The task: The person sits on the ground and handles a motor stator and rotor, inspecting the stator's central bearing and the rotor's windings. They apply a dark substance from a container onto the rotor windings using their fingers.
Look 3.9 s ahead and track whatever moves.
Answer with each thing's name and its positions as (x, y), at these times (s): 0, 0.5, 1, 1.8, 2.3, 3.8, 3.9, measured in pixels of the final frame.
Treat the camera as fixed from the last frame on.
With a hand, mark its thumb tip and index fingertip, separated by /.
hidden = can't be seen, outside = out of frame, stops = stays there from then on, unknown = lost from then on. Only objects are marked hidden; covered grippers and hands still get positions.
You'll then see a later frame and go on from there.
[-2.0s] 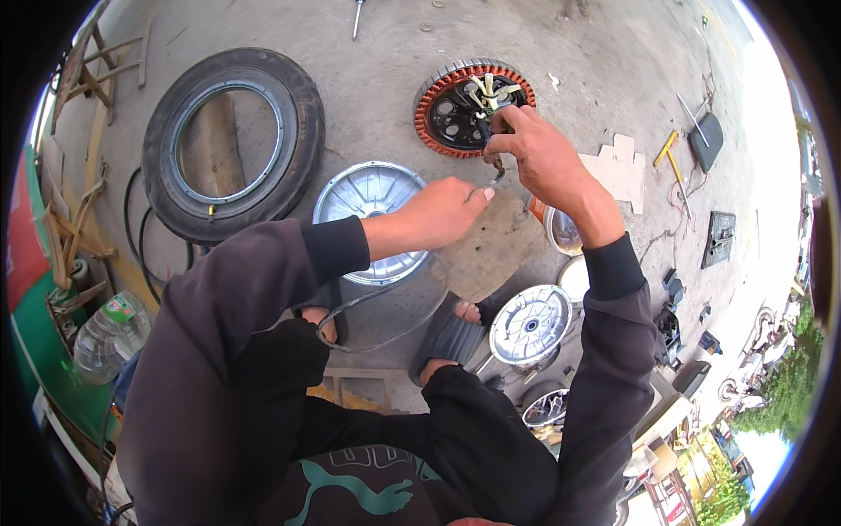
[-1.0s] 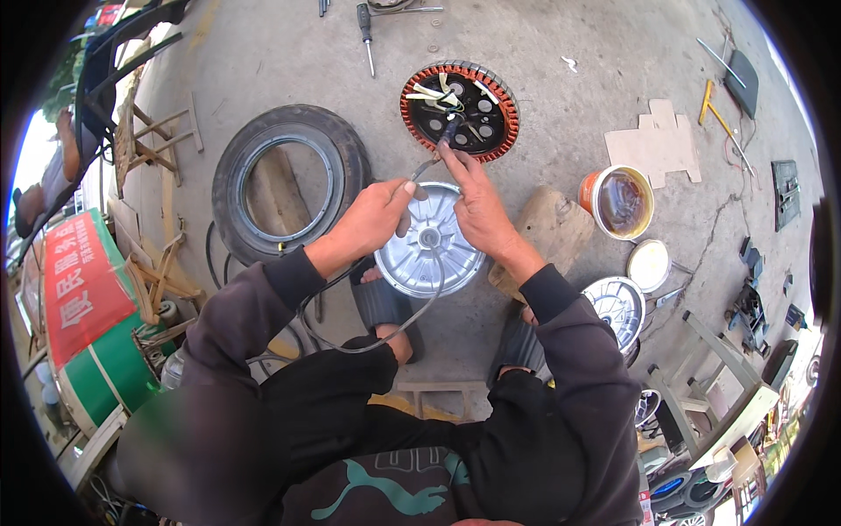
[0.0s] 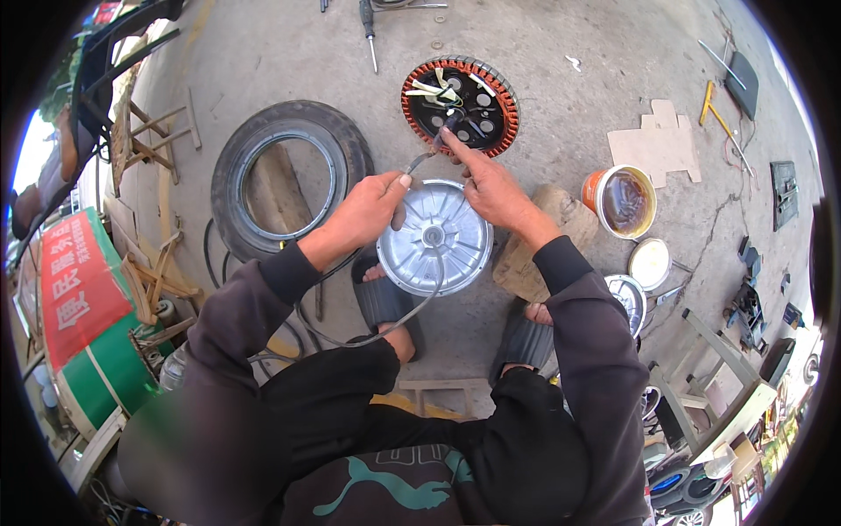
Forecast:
motor stator with copper windings, axle and cable: (460, 109) (461, 109) (469, 111) (473, 113) (484, 113) (471, 108) (467, 109)
left hand: (406, 176)/(413, 192) (412, 176)/(417, 196) (430, 186)/(435, 201) (442, 190)/(447, 202) (474, 191)/(463, 210) (434, 105)/(427, 71) (439, 90)/(438, 47)
right hand: (469, 185)/(443, 130) (480, 187)/(448, 136) (494, 169)/(463, 126) (482, 184)/(472, 129) (523, 145)/(483, 133) (589, 168)/(584, 152) (592, 174)/(590, 157)

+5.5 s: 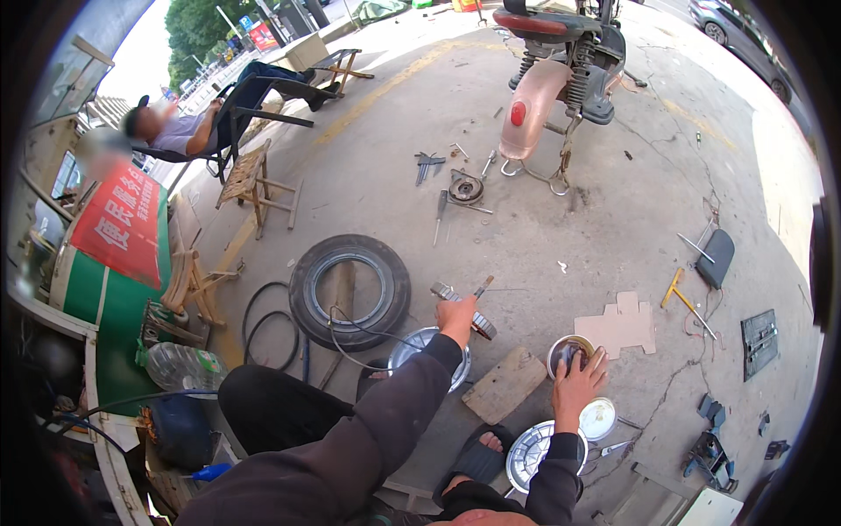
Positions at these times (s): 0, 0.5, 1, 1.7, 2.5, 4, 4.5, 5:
motor stator with copper windings, axle and cable: (464, 310) (489, 309) (393, 313) (262, 357) (307, 369) (317, 406) (322, 405) (311, 392)
left hand: (472, 299)/(463, 308) (478, 300)/(475, 295) (350, 333)/(367, 311) (238, 362)/(254, 336) (268, 364)/(284, 341) (277, 405)/(300, 384) (278, 402)/(301, 380) (266, 386)/(287, 364)
right hand: (564, 362)/(580, 355) (620, 382)/(615, 365) (713, 433)/(701, 393) (795, 345)/(787, 267) (476, 496)/(400, 434) (327, 480)/(330, 453) (323, 477)/(332, 448) (342, 487)/(321, 442)

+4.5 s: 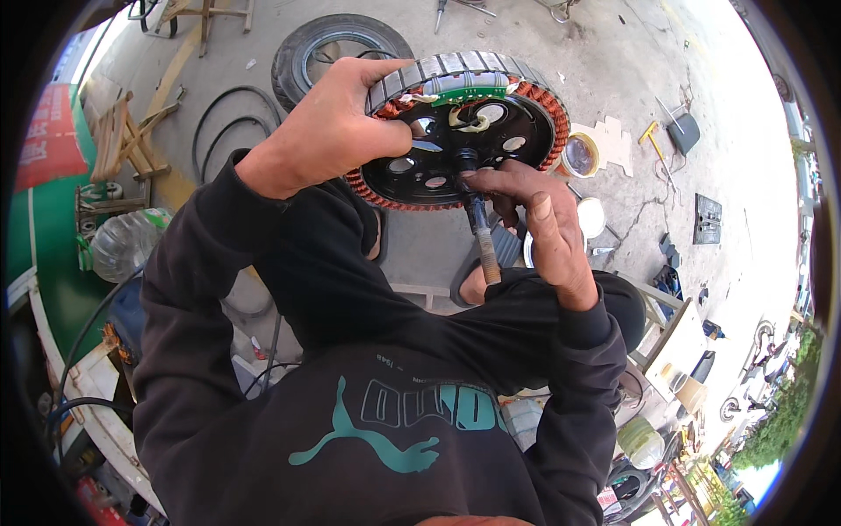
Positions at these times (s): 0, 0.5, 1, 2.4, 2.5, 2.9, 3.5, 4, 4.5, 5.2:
motor stator with copper windings, axle and cable: (459, 133) (459, 110) (457, 75) (454, 21) (452, 23) (436, 26) (443, 23) (444, 19) (435, 29) (420, 26)
left hand: (407, 129)/(425, 103) (390, 105)/(416, 77) (361, 85)/(389, 31) (350, 34)/outside (350, 33)/(395, 2) (357, 34)/(395, 5) (360, 32)/(390, 55) (393, 35)/(406, 23) (416, 44)/(411, 10) (412, 39)/(404, 1)
right hand: (552, 203)/(474, 193) (589, 206)/(476, 180) (614, 197)/(475, 134) (604, 114)/(496, 26) (626, 111)/(517, 17) (659, 92)/outside (548, 62)/outside (489, 118)/(467, 14) (542, 105)/(497, 25) (545, 110)/(509, 27)

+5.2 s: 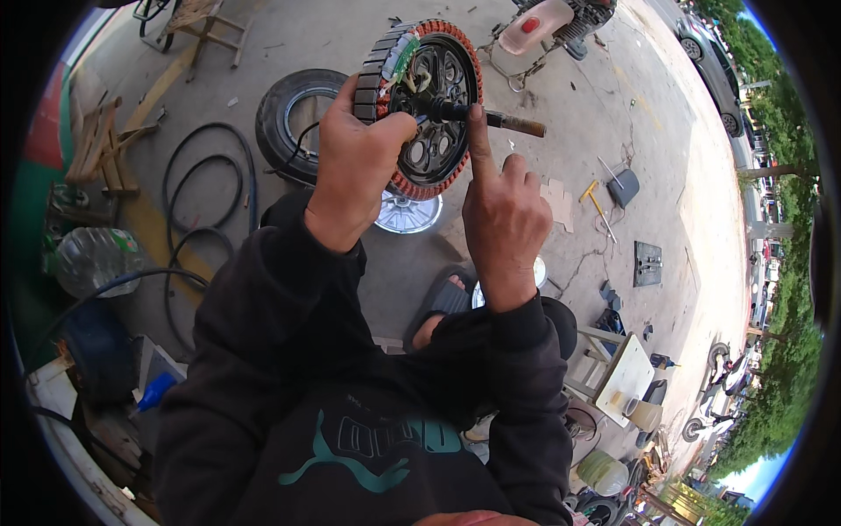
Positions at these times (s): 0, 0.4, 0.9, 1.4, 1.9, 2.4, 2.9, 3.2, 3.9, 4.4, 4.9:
motor stator with copper windings, axle and cable: (420, 109) (420, 124) (355, 130) (371, 134) (367, 135) (373, 136) (411, 128) (426, 134) (425, 112) (438, 108) (448, 109)
left hand: (413, 120)/(411, 85) (389, 119)/(392, 96) (306, 128)/(313, 110) (327, 131)/(332, 112) (320, 131)/(326, 116) (326, 131)/(332, 114) (366, 144)/(374, 105) (393, 138)/(397, 105) (365, 143)/(379, 95) (352, 133)/(377, 74) (377, 132)/(401, 86)
right hand: (502, 181)/(484, 115) (555, 180)/(532, 132) (542, 255)/(529, 229) (541, 232)/(531, 217) (542, 244)/(532, 238) (525, 244)/(519, 243) (550, 184)/(535, 161) (601, 146)/(602, 129) (645, 197)/(582, 144) (633, 243)/(504, 197) (635, 215)/(519, 183)

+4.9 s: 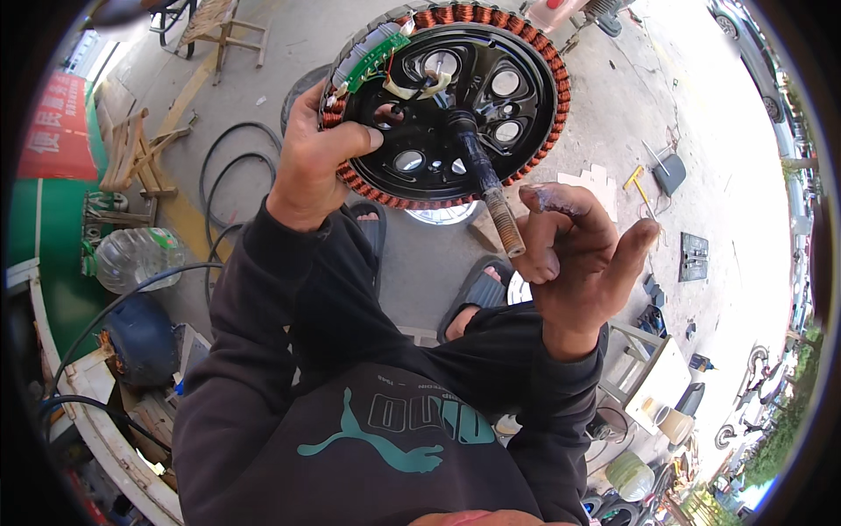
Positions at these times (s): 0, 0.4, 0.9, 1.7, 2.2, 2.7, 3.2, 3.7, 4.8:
motor stator with copper windings, axle and cable: (445, 107) (445, 136) (436, 134) (443, 150) (446, 155) (441, 157) (437, 159) (445, 165) (448, 169)
left hand: (370, 139)/(392, 87) (389, 147)/(410, 113) (381, 145)/(400, 108) (388, 157)/(413, 123) (394, 160)/(416, 129) (392, 161)/(416, 129) (394, 169)/(422, 132) (420, 170)/(446, 130) (425, 176)/(450, 136)
right hand: (663, 226)/(522, 189) (651, 223)/(505, 214) (625, 230)/(499, 207) (663, 273)/(509, 242) (649, 270)/(516, 243) (592, 313)/(519, 236) (595, 286)/(499, 233) (564, 277)/(505, 244) (584, 286)/(522, 253)

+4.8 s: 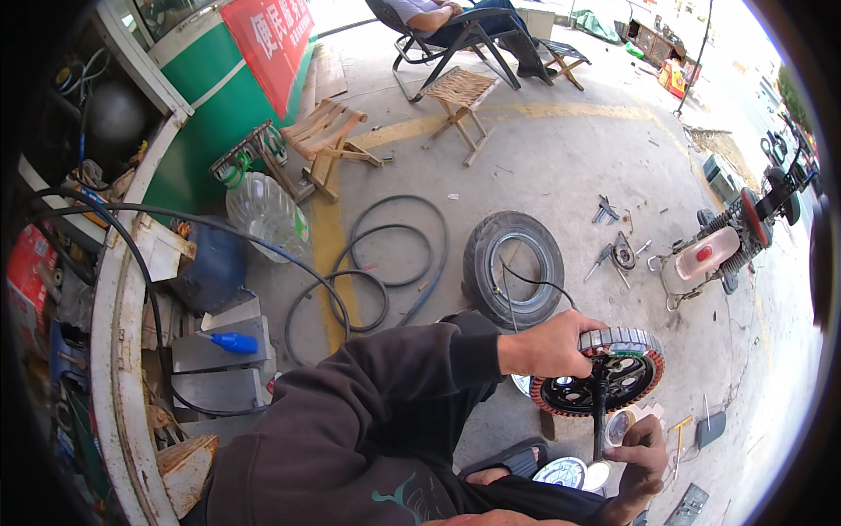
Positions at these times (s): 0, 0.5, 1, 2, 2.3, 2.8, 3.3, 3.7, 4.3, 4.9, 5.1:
left hand: (587, 369)/(611, 350) (585, 371)/(610, 351) (587, 376)/(613, 353) (588, 369)/(613, 345) (585, 366)/(609, 345) (578, 364)/(600, 350) (580, 366)/(602, 347) (578, 361)/(598, 347) (575, 354)/(597, 339) (580, 361)/(602, 347) (579, 361)/(599, 348)
right hand: (638, 475)/(607, 444) (601, 450)/(600, 440) (636, 471)/(595, 446) (628, 438)/(605, 432) (651, 483)/(606, 442) (637, 482)/(607, 430) (604, 484)/(597, 438) (635, 485)/(613, 425) (620, 524)/(610, 443) (623, 506)/(622, 439) (607, 488)/(597, 432)

